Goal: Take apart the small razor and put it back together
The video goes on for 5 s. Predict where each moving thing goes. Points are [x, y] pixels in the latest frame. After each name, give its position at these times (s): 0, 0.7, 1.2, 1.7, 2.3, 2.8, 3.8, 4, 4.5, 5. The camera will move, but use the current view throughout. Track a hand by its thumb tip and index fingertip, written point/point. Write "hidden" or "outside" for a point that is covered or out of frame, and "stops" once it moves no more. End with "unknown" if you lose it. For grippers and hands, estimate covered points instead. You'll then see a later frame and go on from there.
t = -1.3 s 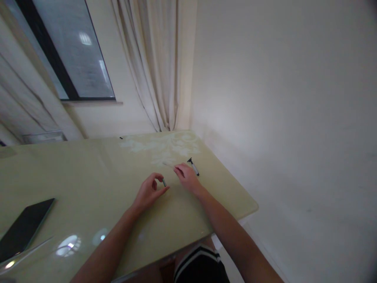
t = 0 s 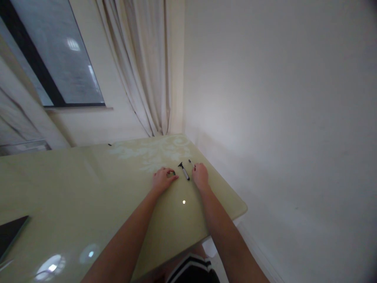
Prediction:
black and silver razor handle: [185, 172] [185, 171] [175, 171] [136, 180] [131, 183] stops
white toothbrush: [194, 167] [193, 169] [193, 169] [193, 169] [193, 169] [191, 168] [134, 181] [134, 182] [137, 181] [137, 181]
green razor cartridge: [174, 173] [174, 180] [116, 186] stops
green razor cartridge: [180, 164] [180, 164] [167, 166] [131, 173] stops
left hand: [176, 175]/[173, 172] [176, 183]/[174, 178] [121, 187]/[118, 184] [120, 189]/[119, 185] [120, 187]/[119, 182] [121, 187]/[119, 184] [121, 187]/[120, 184] [121, 187]/[119, 184] [124, 183]/[121, 187] [132, 189]/[127, 199]
right hand: [195, 168]/[194, 169] [184, 171]/[184, 170] [175, 173]/[173, 171] [135, 183]/[135, 179] [129, 184]/[132, 179] [194, 169]/[193, 168] [147, 185]/[146, 179] [147, 186]/[146, 180] [148, 182]/[152, 179] [155, 179]/[157, 179]

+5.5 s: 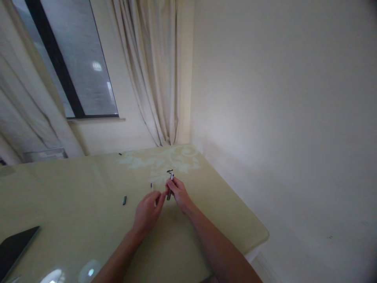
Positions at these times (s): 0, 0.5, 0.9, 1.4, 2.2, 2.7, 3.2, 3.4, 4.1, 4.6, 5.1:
black and silver razor handle: [171, 185] [163, 196] [164, 200] [164, 199] [164, 198] [164, 198] [184, 179] [192, 176] [190, 178] [187, 182] [185, 182]
green razor cartridge: [170, 171] [154, 190] [155, 195] [155, 195] [154, 195] [153, 195] [168, 190] [183, 188] hidden hidden hidden
left hand: [165, 194]/[163, 201] [156, 196]/[158, 188] [157, 199]/[158, 191] [157, 199]/[159, 190] [156, 200]/[158, 189] [154, 201]/[156, 190] [171, 195]/[169, 186] [183, 193]/[183, 185] [145, 196]/[145, 189] [132, 203]/[135, 199] [128, 205]/[133, 200]
right hand: [167, 180]/[166, 187] [161, 190]/[161, 203] [161, 193]/[162, 206] [161, 194]/[162, 205] [160, 195]/[163, 205] [161, 195]/[165, 205] [184, 171]/[181, 180] [193, 167]/[190, 175] [190, 168]/[187, 176] [185, 172]/[183, 180] [184, 173]/[181, 182]

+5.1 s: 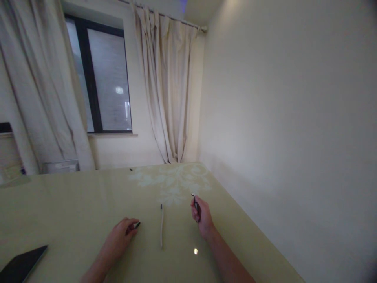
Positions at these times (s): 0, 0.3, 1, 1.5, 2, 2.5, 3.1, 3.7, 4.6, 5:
black and silver razor handle: [196, 205] [195, 206] [175, 217] [177, 215] [176, 215] [175, 217] [176, 217] [176, 219] [174, 224] [176, 216]
green razor cartridge: [137, 225] [138, 222] [164, 220] [167, 220] [167, 223] [168, 226] [168, 232] [168, 233] [166, 228] [165, 220]
left hand: [134, 228]/[139, 223] [134, 224]/[139, 220] [162, 221]/[163, 221] [167, 223]/[167, 215] [168, 227]/[171, 216] [167, 228]/[169, 213] [170, 234]/[171, 217] [171, 234]/[170, 218] [168, 224]/[170, 222] [165, 223]/[164, 208]
right hand: [196, 195]/[191, 205] [194, 196]/[190, 206] [164, 222]/[168, 222] [167, 217]/[170, 221] [166, 220]/[166, 221] [165, 221]/[164, 222] [169, 225]/[163, 223] [168, 228]/[164, 226] [166, 226]/[165, 223] [167, 219]/[167, 222]

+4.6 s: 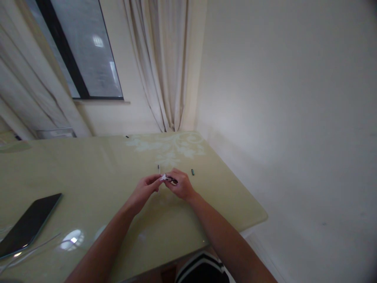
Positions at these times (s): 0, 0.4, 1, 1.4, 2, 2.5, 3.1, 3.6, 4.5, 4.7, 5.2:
left hand: [164, 179]/[166, 177] [162, 178]/[161, 168] [166, 182]/[165, 171] [166, 183]/[164, 172] [161, 181]/[160, 171] stops
right hand: [163, 180]/[162, 178] [163, 176]/[164, 178] [163, 177]/[161, 178] [161, 179]/[163, 181] [165, 176]/[160, 184] [165, 176]/[164, 187] [165, 177]/[161, 186] [165, 177]/[165, 188] [163, 178]/[166, 188] [163, 177]/[164, 187] [162, 176]/[162, 182]

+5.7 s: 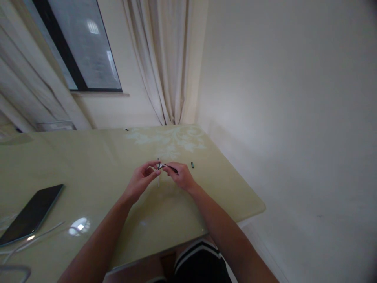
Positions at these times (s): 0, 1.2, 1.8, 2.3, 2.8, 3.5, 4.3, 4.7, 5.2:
black and silver razor handle: [168, 167] [202, 160] [202, 165] stops
white toothbrush: [158, 177] [160, 166] [209, 150] [178, 162] [177, 166] [176, 166] [171, 169] stops
green razor cartridge: [158, 167] [199, 156] stops
green razor cartridge: [193, 165] [193, 165] [191, 165] [167, 170] [167, 170] [171, 175] [161, 166] stops
left hand: [161, 171]/[160, 164] [160, 175]/[156, 182] [193, 168]/[190, 162] [170, 172]/[168, 164] [169, 174]/[167, 166] [171, 177]/[173, 168] [162, 168]/[162, 161] stops
right hand: [163, 169]/[161, 171] [198, 154]/[202, 162] [206, 148]/[204, 155] [171, 165]/[172, 170] [168, 171]/[170, 172] [167, 171]/[170, 174] [170, 169]/[173, 175] stops

